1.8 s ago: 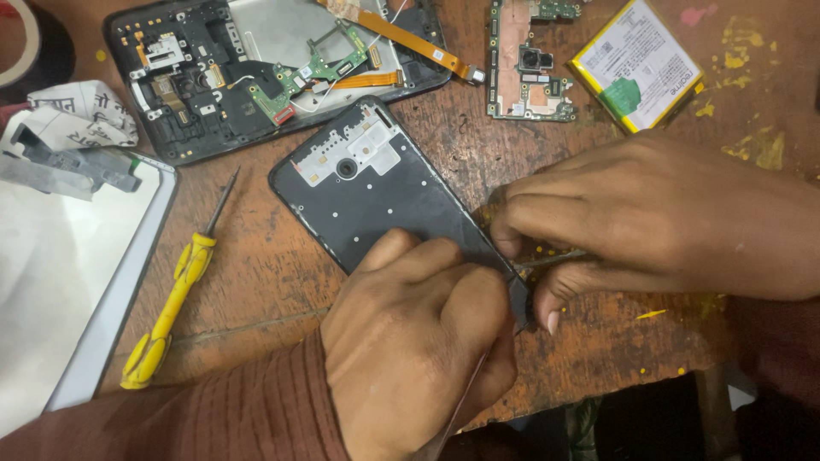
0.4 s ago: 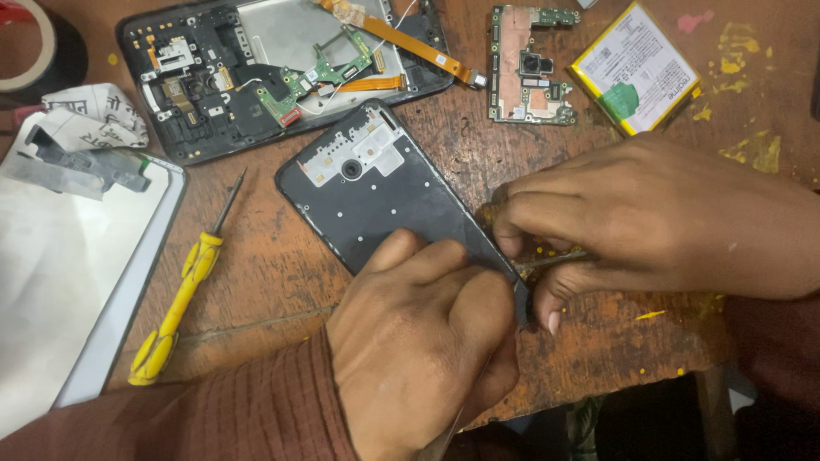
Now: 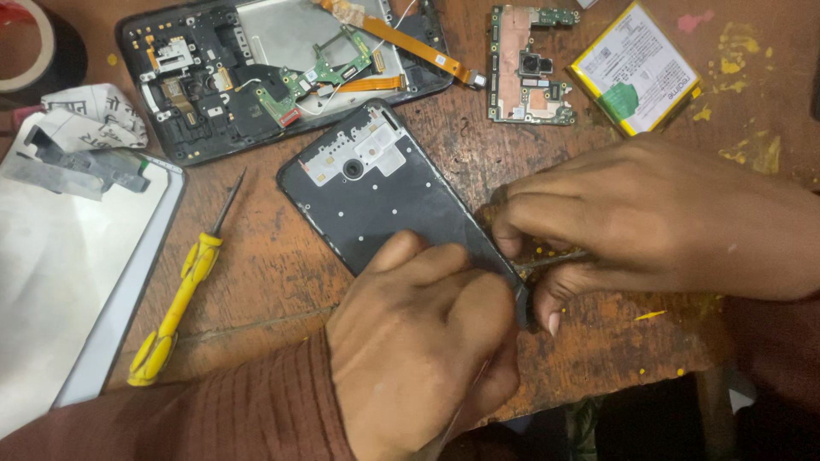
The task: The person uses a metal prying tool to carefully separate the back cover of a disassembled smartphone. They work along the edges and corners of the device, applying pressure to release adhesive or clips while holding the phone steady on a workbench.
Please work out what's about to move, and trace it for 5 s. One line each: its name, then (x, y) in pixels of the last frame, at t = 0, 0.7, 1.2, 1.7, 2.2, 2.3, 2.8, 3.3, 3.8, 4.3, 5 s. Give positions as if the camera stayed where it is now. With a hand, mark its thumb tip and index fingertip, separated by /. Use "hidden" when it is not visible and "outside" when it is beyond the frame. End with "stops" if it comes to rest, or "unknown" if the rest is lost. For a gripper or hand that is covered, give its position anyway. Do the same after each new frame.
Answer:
black phone back panel: (404, 223) (404, 224) (404, 223) (405, 227) (408, 232) (409, 238) (408, 234) (404, 231) (413, 232) (414, 232) (409, 257)
metal tweezers-style prying tool: (473, 391) (472, 392) (471, 393) (462, 401) (526, 352) (546, 374) (546, 390) (553, 386) (557, 392) (560, 400) (460, 394)
left hand: (494, 352)/(486, 340) (500, 338)/(490, 341) (492, 356)/(485, 344) (496, 351)/(485, 341) (493, 446)/(503, 414) (553, 448)/(522, 418) (510, 423)/(519, 396) (508, 396)/(519, 370) (542, 436)/(526, 362) (552, 437)/(531, 368) (482, 353)/(475, 338)
right hand: (553, 310)/(524, 244) (549, 303)/(528, 244) (543, 303)/(529, 243) (542, 303)/(517, 243) (525, 300)/(533, 249) (512, 293)/(526, 246) (520, 277)/(543, 250) (544, 284)/(545, 260) (552, 293)/(561, 265) (597, 226)/(595, 214) (570, 331)/(466, 209)

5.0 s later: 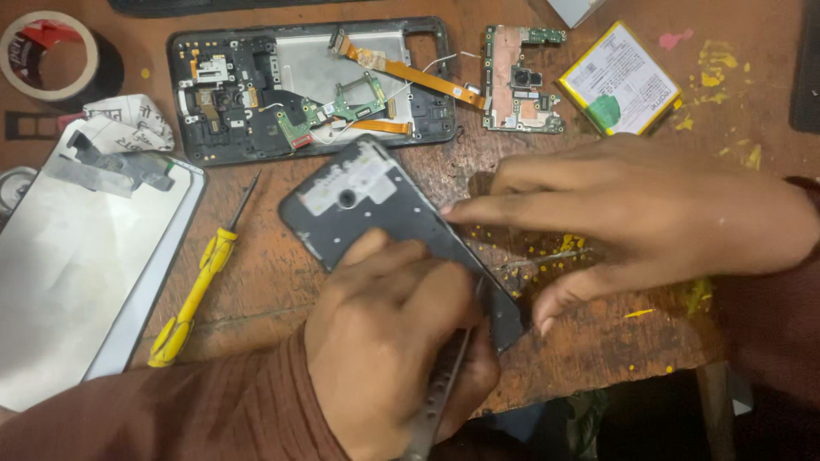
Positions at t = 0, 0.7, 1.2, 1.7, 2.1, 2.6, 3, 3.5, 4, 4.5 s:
black phone back panel: (400, 254) (398, 254) (396, 253) (402, 256) (401, 280) (410, 264) (417, 269) (409, 276) (407, 289) (415, 296)
metal tweezers-style prying tool: (442, 382) (427, 386) (430, 390) (436, 389) (494, 325) (520, 347) (545, 370) (552, 381) (551, 411) (444, 310)
open phone chassis with flex cables: (311, 91) (311, 91) (311, 91) (311, 91) (320, 106) (314, 98) stops
left hand: (466, 346)/(457, 328) (460, 336)/(450, 324) (463, 336)/(451, 318) (463, 343)/(455, 325) (486, 386)/(471, 366) (504, 428)/(492, 410) (574, 460)/(509, 410) outside/(500, 420) (519, 453)/(518, 420) (437, 333)/(404, 357)
right hand: (554, 329)/(455, 210) (548, 331)/(449, 211) (542, 330)/(445, 220) (537, 324)/(451, 190) (555, 317)/(446, 222) (475, 293)/(425, 156) (455, 258)/(431, 165) (465, 243)/(419, 191) (455, 256)/(406, 147) (469, 259)/(408, 215)

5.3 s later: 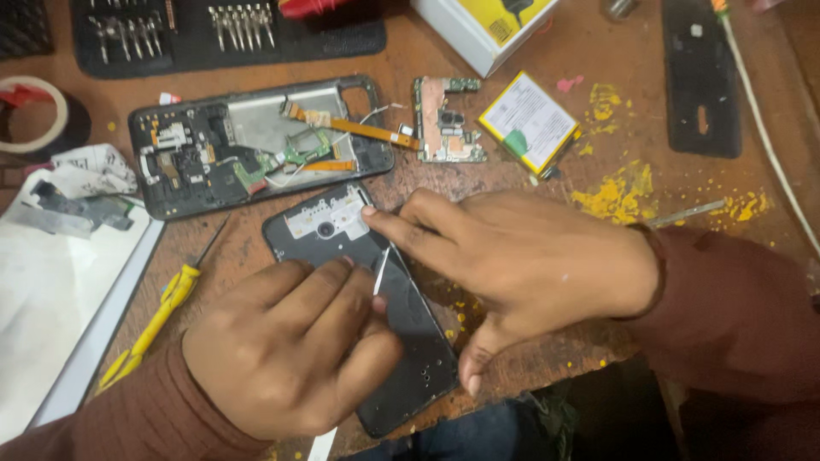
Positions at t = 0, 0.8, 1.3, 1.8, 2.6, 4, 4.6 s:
black phone back panel: (363, 307) (371, 298) (377, 303) (363, 293) (362, 293) stops
metal tweezers-style prying tool: (372, 301) (380, 367) (371, 383) (366, 397) (360, 397) (365, 400) (380, 409)
left hand: (366, 317)/(354, 321) (403, 351)/(401, 334) (415, 346)/(394, 342) (405, 355)/(388, 355) (404, 346)/(383, 344) (405, 351)/(390, 338) (415, 377)/(401, 360)
right hand: (483, 390)/(371, 212) (483, 385)/(380, 206) (483, 358)/(373, 212) (469, 346)/(364, 212) (470, 331)/(364, 213) (477, 381)/(374, 206) (480, 373)/(371, 205)

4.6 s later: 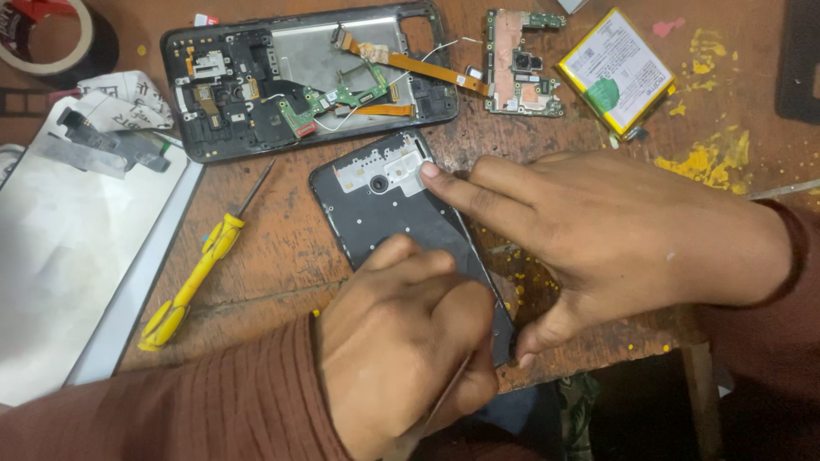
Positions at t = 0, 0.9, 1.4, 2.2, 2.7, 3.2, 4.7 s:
left hand: (476, 361)/(470, 345) (472, 344)/(458, 331) (476, 344)/(463, 331) (474, 351)/(460, 338) (472, 343)/(463, 329) (470, 347)/(458, 338) (474, 350)/(459, 335)

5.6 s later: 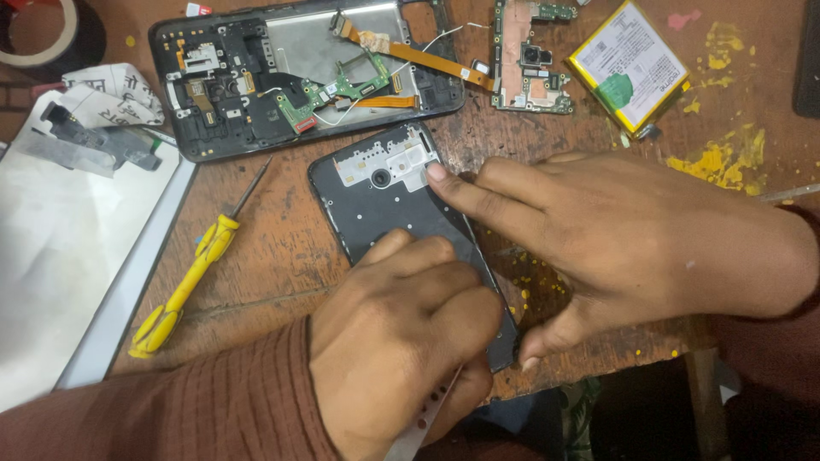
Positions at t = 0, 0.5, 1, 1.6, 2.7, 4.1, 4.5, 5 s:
metal tweezers-style prying tool: (436, 401) (432, 414) (432, 414) (430, 418) (418, 403) (396, 410) (398, 408) (401, 403)
left hand: (473, 372)/(477, 345) (476, 378)/(476, 342) (471, 386)/(474, 348) (472, 383)/(476, 350) (447, 371)/(440, 364) (428, 394)/(402, 377) stops
right hand: (541, 363)/(435, 171) (545, 361)/(437, 170) (545, 359)/(438, 171) (541, 363)/(435, 171) (523, 309)/(509, 283) (534, 284)/(509, 272) (541, 288)/(498, 283) (521, 311)/(497, 299)

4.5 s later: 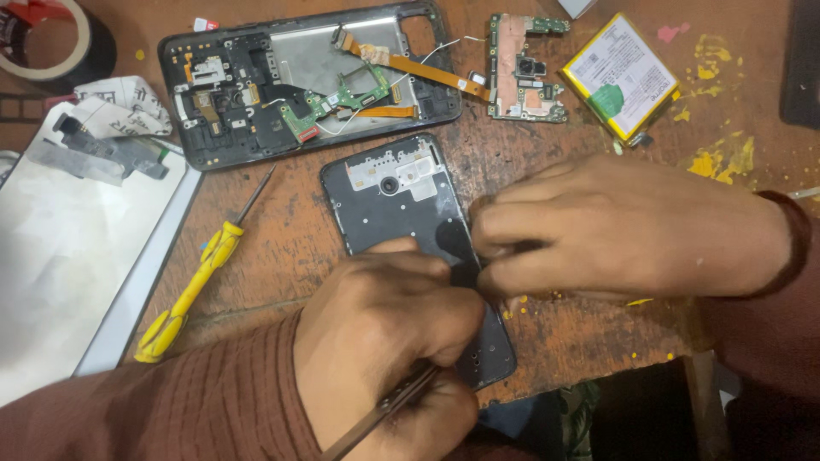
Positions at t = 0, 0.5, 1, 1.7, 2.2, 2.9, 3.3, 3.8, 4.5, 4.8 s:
metal tweezers-style prying tool: (395, 402) (398, 398) (408, 389) (403, 390) (394, 403) (392, 404) (391, 403) (391, 403) (373, 406) (373, 409)
left hand: (422, 387)/(398, 373) (420, 392)/(398, 369) (438, 377)/(407, 358) (434, 373)/(412, 356) (422, 388)/(400, 378) (418, 391)/(404, 378) (418, 388)/(406, 369) (421, 393)/(396, 376) (431, 391)/(416, 380) (436, 385)/(423, 379)
right hand: (536, 287)/(494, 283) (517, 310)/(493, 299) (520, 311)/(501, 294) (512, 306)/(463, 304) (526, 296)/(486, 291) (530, 335)/(480, 342) (506, 348)/(495, 333) (572, 225)/(561, 231) (521, 210)/(502, 182) (512, 203)/(494, 180)

